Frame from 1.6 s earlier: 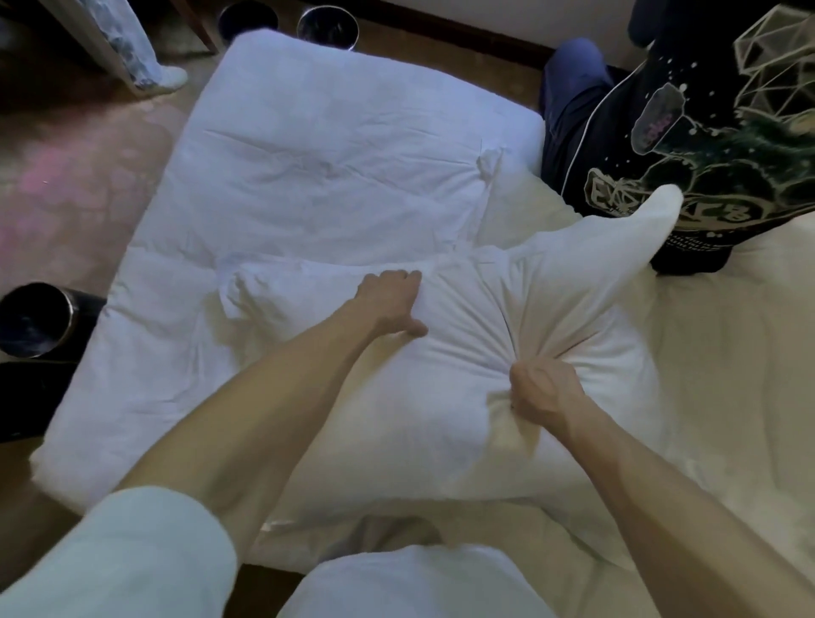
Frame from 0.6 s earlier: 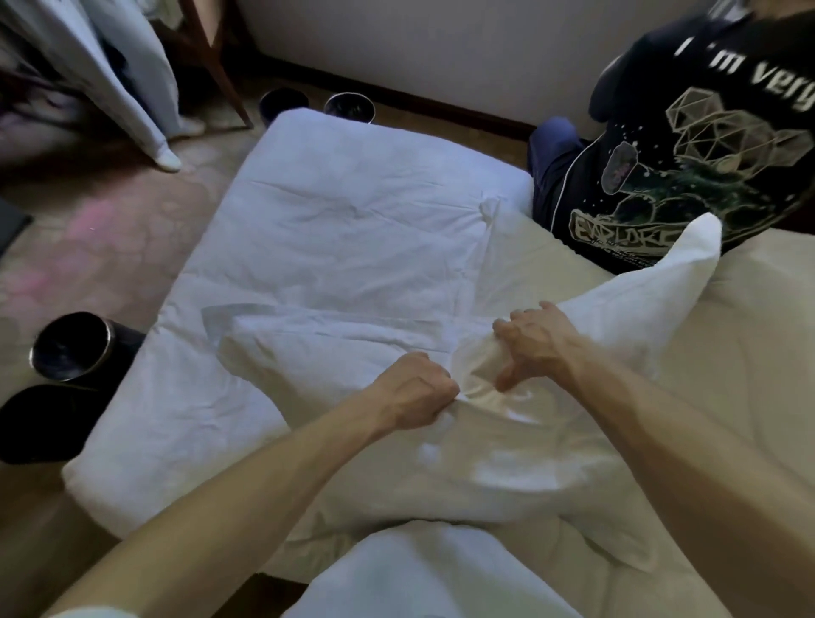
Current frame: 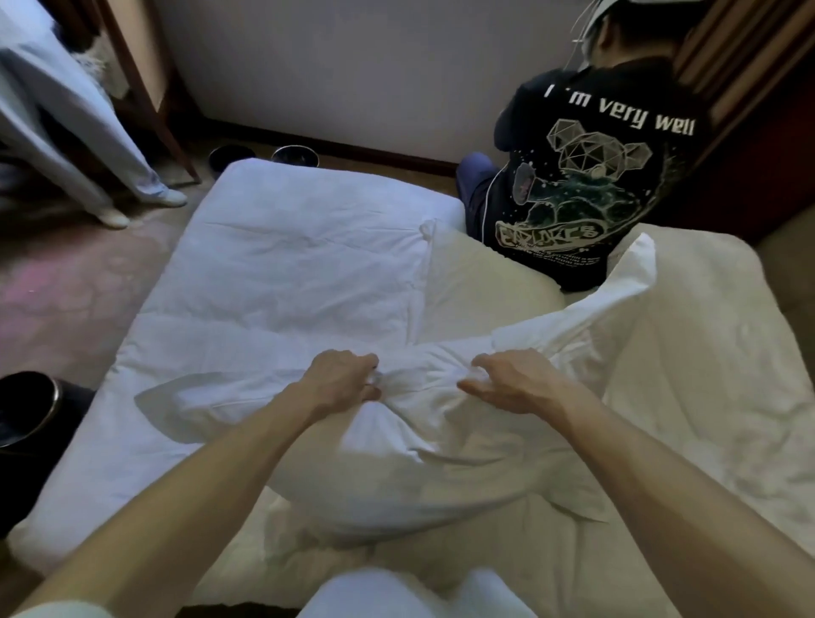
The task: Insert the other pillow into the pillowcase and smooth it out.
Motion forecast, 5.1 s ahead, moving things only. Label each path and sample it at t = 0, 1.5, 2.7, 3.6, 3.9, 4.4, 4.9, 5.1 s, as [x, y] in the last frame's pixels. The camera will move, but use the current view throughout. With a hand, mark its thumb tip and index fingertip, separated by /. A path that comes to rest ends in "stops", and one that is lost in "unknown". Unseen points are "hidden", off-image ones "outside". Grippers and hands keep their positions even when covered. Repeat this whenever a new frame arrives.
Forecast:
white pillow with flanged pillowcase: [427, 433] outside outside [565, 610] [571, 615] [613, 613] outside outside
left hand: [380, 388]/[368, 374] [584, 512]/[570, 506] [414, 552]/[421, 564] [485, 562]/[485, 515] [488, 543]/[481, 510] outside/[660, 566] [686, 601]/[658, 561] [683, 595]/[655, 554]
right hand: [462, 383]/[478, 369] outside outside/[556, 607] [605, 560]/[595, 546] outside/[685, 612] outside/[695, 592] outside outside

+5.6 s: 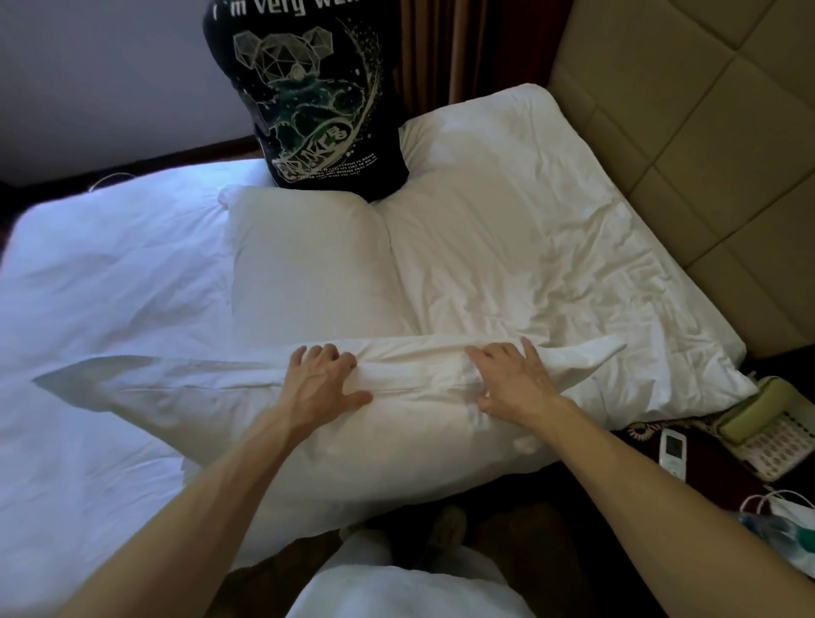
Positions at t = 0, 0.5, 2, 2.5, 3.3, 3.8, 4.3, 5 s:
white pillow with flanged pillowcase: [363, 420] [320, 426] [365, 418] [350, 426] [342, 412] [308, 421] [302, 421] [326, 416]
left hand: [369, 395]/[349, 371] [364, 421]/[361, 403] [439, 399]/[444, 350] [363, 394]/[361, 343] [185, 408]/[170, 370] [95, 402]/[95, 381] [125, 402]/[119, 388] [247, 400]/[260, 371]
right hand: [481, 395]/[471, 351] [505, 396]/[516, 378] [557, 359]/[551, 338] [521, 380]/[509, 373] [270, 383]/[272, 365] [267, 391]/[271, 376] [269, 391]/[270, 381] [380, 370]/[373, 362]

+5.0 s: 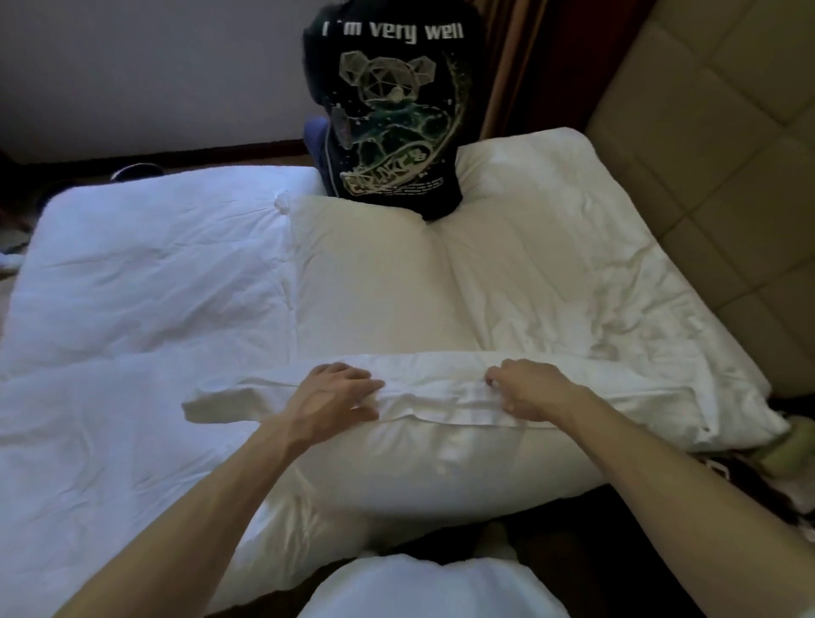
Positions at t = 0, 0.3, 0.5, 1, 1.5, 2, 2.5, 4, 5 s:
white pillow with flanged pillowcase: [452, 433] [460, 428] [471, 425] [466, 429] [483, 418] [616, 365] [787, 306] [803, 256] outside
left hand: [378, 413]/[381, 384] [372, 404]/[371, 390] [371, 393]/[371, 380] [357, 392]/[354, 397] [367, 338]/[369, 341] [518, 254]/[516, 253] [667, 188]/[677, 184] [780, 188]/[785, 189] [812, 176]/[814, 177]
right hand: [503, 391]/[490, 382] [576, 398]/[570, 389] [593, 398]/[576, 384] [603, 418]/[590, 413] [644, 401]/[628, 379] outside outside outside outside

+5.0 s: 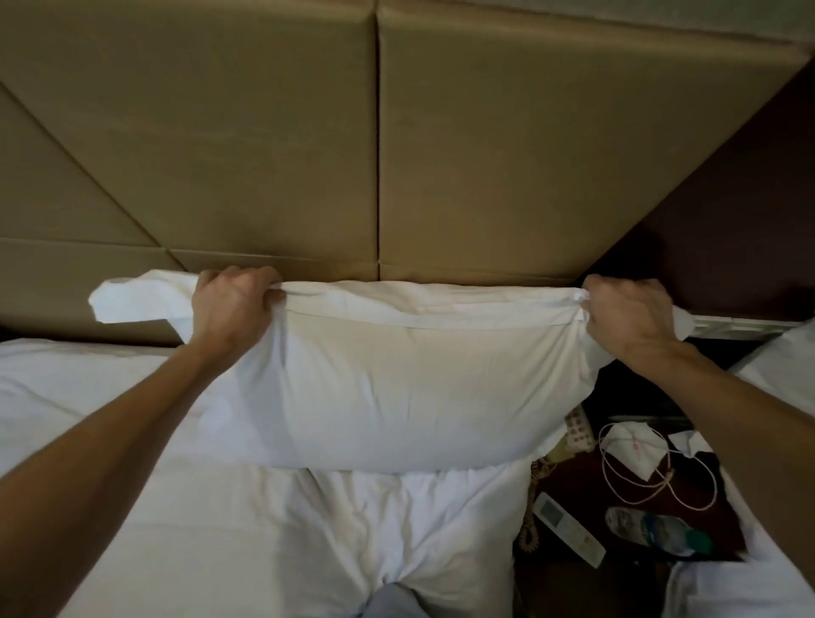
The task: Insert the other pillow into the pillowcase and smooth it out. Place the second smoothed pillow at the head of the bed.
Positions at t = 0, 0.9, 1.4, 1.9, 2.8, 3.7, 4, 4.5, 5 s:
white pillow with flanged pillowcase: [407, 376] [417, 375] [430, 369] [440, 390] [441, 378] [452, 336] [454, 329] [392, 412] [392, 412]
left hand: [269, 292]/[272, 291] [255, 282]/[258, 281] [262, 271]/[261, 270] [320, 316]/[326, 316] [361, 450]/[333, 426] [420, 429]/[379, 435] [459, 408]/[417, 422] [459, 481]/[441, 474] outside
right hand: [608, 317]/[601, 314] [637, 318]/[648, 320] [671, 305]/[673, 303] [639, 354]/[627, 346] [505, 434]/[483, 424] [497, 457]/[462, 453] [562, 444]/[522, 445] [535, 487]/[517, 481] outside

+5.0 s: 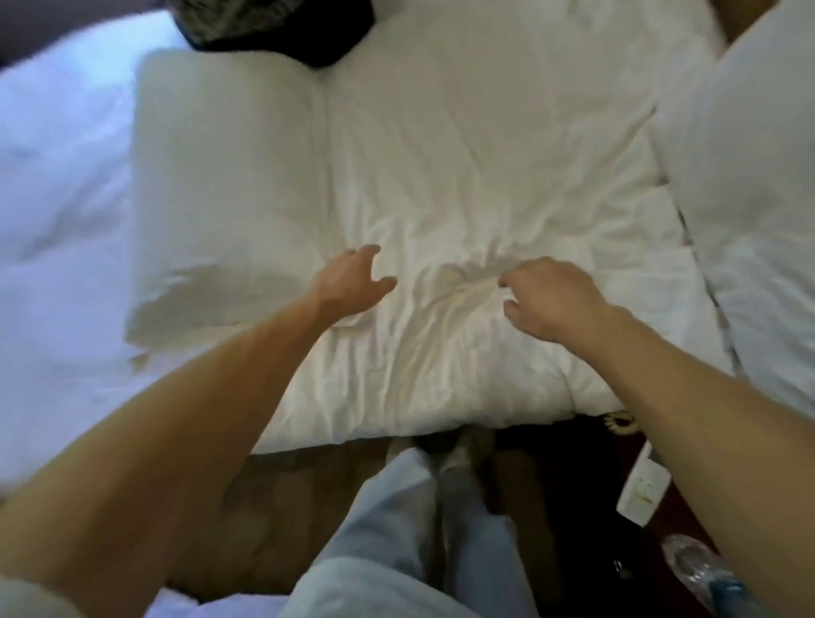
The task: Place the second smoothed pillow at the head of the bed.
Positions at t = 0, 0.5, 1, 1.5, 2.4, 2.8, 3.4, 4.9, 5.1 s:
off-white pillow in pillowcase: [229, 198] [229, 198] [229, 198] [229, 198] [229, 198] [229, 198] [227, 160] [147, 201] [127, 196]
left hand: [394, 280]/[374, 248] [226, 397]/[216, 372] [193, 404]/[196, 390] [143, 348]/[152, 343] [144, 229]/[137, 253] [145, 221]/[130, 253] [120, 214]/[118, 213] outside outside
right hand: [512, 295]/[508, 284] [414, 347]/[412, 332] [346, 336]/[356, 325] [244, 321]/[263, 314] [251, 224]/[263, 228] [244, 217]/[256, 221] [210, 207]/[226, 211] [127, 142]/[113, 141] [77, 99]/[54, 95]

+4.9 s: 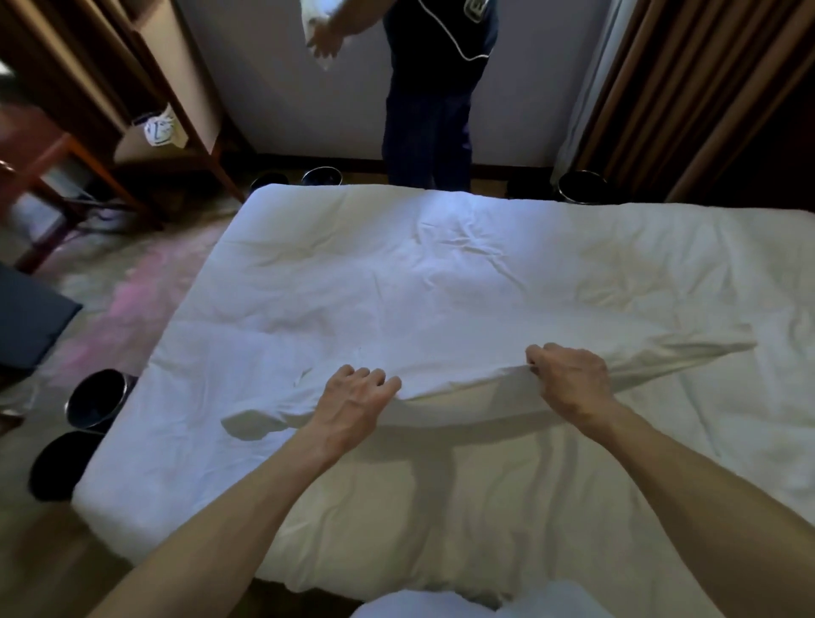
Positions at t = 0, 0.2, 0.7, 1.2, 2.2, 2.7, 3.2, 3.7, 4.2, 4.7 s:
off-white pillow in pillowcase: [471, 376] [472, 374] [516, 419] [508, 429] [508, 440] [504, 447] [516, 442] [506, 439] [497, 432] [498, 432]
left hand: [352, 410]/[377, 399] [377, 372]/[383, 364] [427, 358]/[428, 348] [396, 374]/[405, 368] [364, 363]/[350, 360] [420, 359]/[395, 328] [511, 408]/[495, 378] [561, 427]/[560, 377] [635, 453]/[641, 396] [639, 452]/[639, 399]
right hand: [551, 374]/[547, 372] [569, 358]/[567, 357] [614, 366]/[610, 365] [642, 402]/[620, 386] [555, 428]/[546, 410] [562, 436]/[557, 418] [604, 453]/[625, 445] [742, 486]/[759, 482] outside outside

